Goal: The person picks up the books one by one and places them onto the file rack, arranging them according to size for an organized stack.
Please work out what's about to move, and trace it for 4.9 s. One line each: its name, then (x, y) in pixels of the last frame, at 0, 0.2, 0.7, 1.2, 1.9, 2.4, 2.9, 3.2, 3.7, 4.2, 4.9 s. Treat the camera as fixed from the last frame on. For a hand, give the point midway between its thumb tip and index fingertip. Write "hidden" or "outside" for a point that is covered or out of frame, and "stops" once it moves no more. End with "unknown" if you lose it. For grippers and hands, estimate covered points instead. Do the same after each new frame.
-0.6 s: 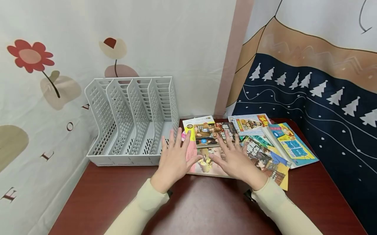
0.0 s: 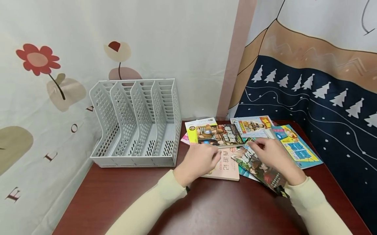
green Sherlock Holmes book with red sticker: (259, 166) (259, 166) (259, 166) (262, 164) (264, 163) (266, 153) (232, 150) (218, 145) (213, 148) (211, 146) (210, 127)
left hand: (211, 156) (221, 156) (231, 159) (234, 160) (234, 159) (230, 149) (203, 140) (192, 133) (191, 130) (189, 126) (182, 115)
right hand: (245, 147) (254, 148) (281, 157) (278, 165) (280, 155) (286, 140) (246, 137) (231, 134) (223, 142) (215, 143) (219, 127)

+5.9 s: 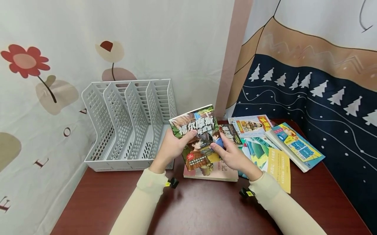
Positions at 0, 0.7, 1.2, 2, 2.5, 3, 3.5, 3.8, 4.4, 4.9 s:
green Sherlock Holmes book with red sticker: (198, 137) (191, 136) (177, 128) (149, 122) (143, 121) (142, 117) (159, 120) (162, 121) (165, 120) (168, 118)
left hand: (190, 126) (184, 128) (169, 123) (139, 113) (133, 112) (132, 118) (151, 120) (155, 122) (161, 120) (164, 119)
right hand: (206, 136) (204, 147) (199, 151) (169, 141) (163, 143) stops

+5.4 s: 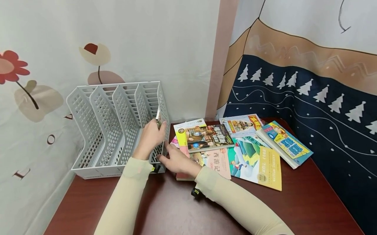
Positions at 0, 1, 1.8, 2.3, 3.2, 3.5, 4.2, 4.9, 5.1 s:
dark Sherlock Holmes book with blue sticker: (209, 138) (209, 138) (209, 138) (209, 137) (209, 136) (209, 134) (208, 127) (201, 127) (201, 126)
left hand: (156, 122) (156, 110) (184, 123) (184, 131) (186, 134) (186, 134) (179, 122) stops
right hand: (156, 147) (168, 151) (216, 123) (222, 129) (221, 127) (220, 124) (222, 117) (214, 117) (215, 115)

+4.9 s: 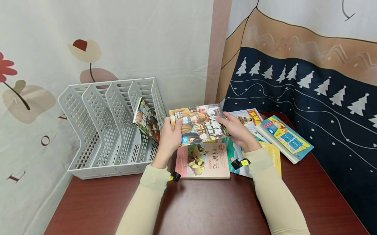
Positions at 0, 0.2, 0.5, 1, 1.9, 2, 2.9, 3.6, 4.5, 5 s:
dark Sherlock Holmes book with blue sticker: (199, 125) (199, 124) (201, 127) (204, 143) (198, 124) (197, 121) (195, 120) (187, 133) (178, 132) (147, 125)
left hand: (173, 121) (173, 121) (172, 118) (188, 133) (179, 122) (176, 123) (176, 118) (166, 124) (164, 127) (134, 116)
right hand: (212, 114) (213, 111) (213, 112) (210, 119) (208, 113) (205, 115) (201, 113) (194, 121) (191, 131) (173, 140)

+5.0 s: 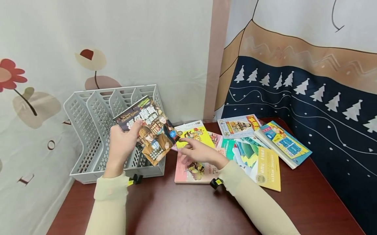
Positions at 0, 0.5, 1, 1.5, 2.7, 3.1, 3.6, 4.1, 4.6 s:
dark Sherlock Holmes book with blue sticker: (148, 129) (131, 129) (131, 122) (145, 121) (153, 126) (154, 127) (153, 123) (151, 118) (148, 124)
left hand: (136, 121) (115, 122) (119, 120) (132, 124) (149, 129) (149, 132) (149, 123) (151, 116) (166, 124)
right hand: (173, 144) (153, 153) (153, 155) (153, 156) (154, 155) (153, 155) (153, 156) (153, 156) (166, 151)

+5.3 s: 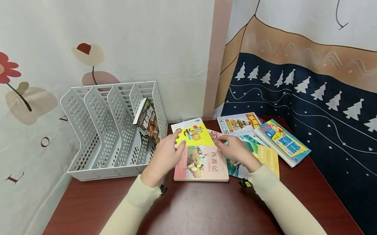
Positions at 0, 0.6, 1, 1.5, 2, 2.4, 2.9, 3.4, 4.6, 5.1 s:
pink Journey to the West book: (201, 163) (201, 163) (204, 166) (204, 162) (203, 147) (206, 136) (206, 138) (203, 153) (197, 131) (200, 127)
left hand: (177, 136) (176, 157) (177, 160) (177, 150) (173, 132) (172, 124) (172, 124) (188, 142) (177, 129) (183, 127)
right hand: (210, 141) (218, 152) (217, 154) (218, 151) (220, 136) (218, 121) (217, 119) (209, 124) (199, 130) (204, 124)

